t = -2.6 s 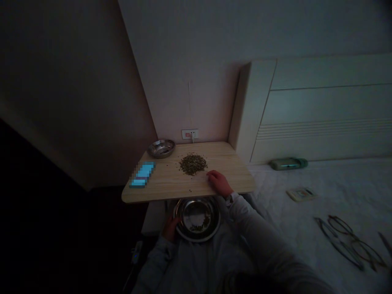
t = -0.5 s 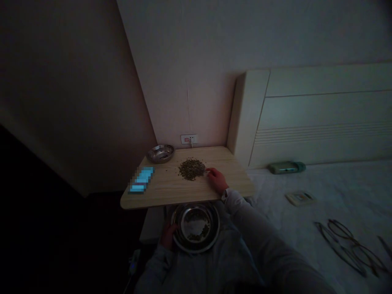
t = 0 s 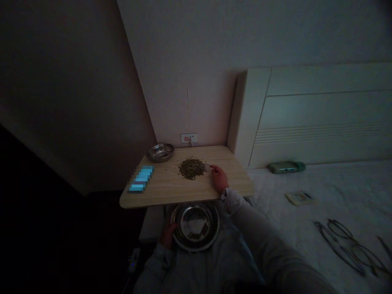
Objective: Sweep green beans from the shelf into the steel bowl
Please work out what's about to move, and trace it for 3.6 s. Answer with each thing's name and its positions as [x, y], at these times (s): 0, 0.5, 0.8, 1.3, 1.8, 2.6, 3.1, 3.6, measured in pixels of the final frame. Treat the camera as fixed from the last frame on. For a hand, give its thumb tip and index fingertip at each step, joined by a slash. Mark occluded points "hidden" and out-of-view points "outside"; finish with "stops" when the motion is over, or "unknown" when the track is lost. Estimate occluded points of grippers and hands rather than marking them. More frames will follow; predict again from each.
clear plastic scraper: [206, 167] [204, 171] [203, 172] [202, 173] [201, 176] [198, 179] [196, 180] [194, 181]
right hand: [212, 171]/[208, 167] [211, 172]/[206, 170] [210, 174]/[205, 171] [209, 175]/[204, 172] [207, 176]/[202, 173] [205, 178]/[199, 176] stops

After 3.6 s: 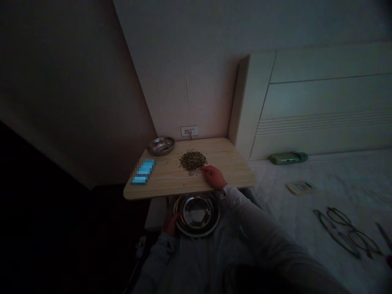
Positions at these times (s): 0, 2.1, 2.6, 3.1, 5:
clear plastic scraper: [195, 172] [204, 184] [200, 175] [200, 176] [196, 173]
right hand: [205, 172]/[199, 169] [215, 184]/[209, 183] [210, 175]/[205, 172] [210, 175]/[205, 174] [205, 173]/[200, 172]

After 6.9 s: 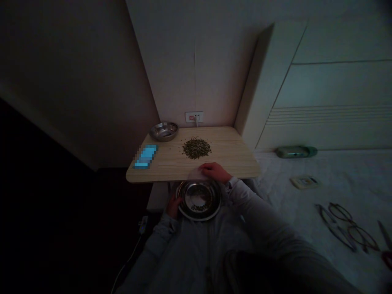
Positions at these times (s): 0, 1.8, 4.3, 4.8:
clear plastic scraper: [195, 175] [205, 152] [201, 164] [198, 162]
right hand: [203, 172]/[198, 171] [213, 156]/[209, 153] [210, 163]/[205, 160] [207, 162]/[203, 159]

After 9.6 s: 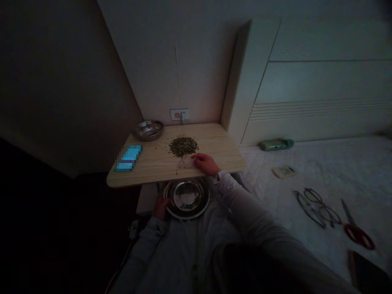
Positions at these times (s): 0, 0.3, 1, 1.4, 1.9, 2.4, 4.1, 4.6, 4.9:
clear plastic scraper: [186, 162] [185, 165] [183, 167] [182, 170] [190, 158] [185, 164] [185, 168] [185, 171] [186, 173]
right hand: [195, 161]/[191, 159] [195, 163]/[190, 161] [191, 165]/[187, 163] [191, 168]/[186, 166] [198, 158]/[194, 156] [195, 163]/[191, 161] [194, 167]/[190, 164] [194, 168]/[190, 167] [194, 169]/[190, 168]

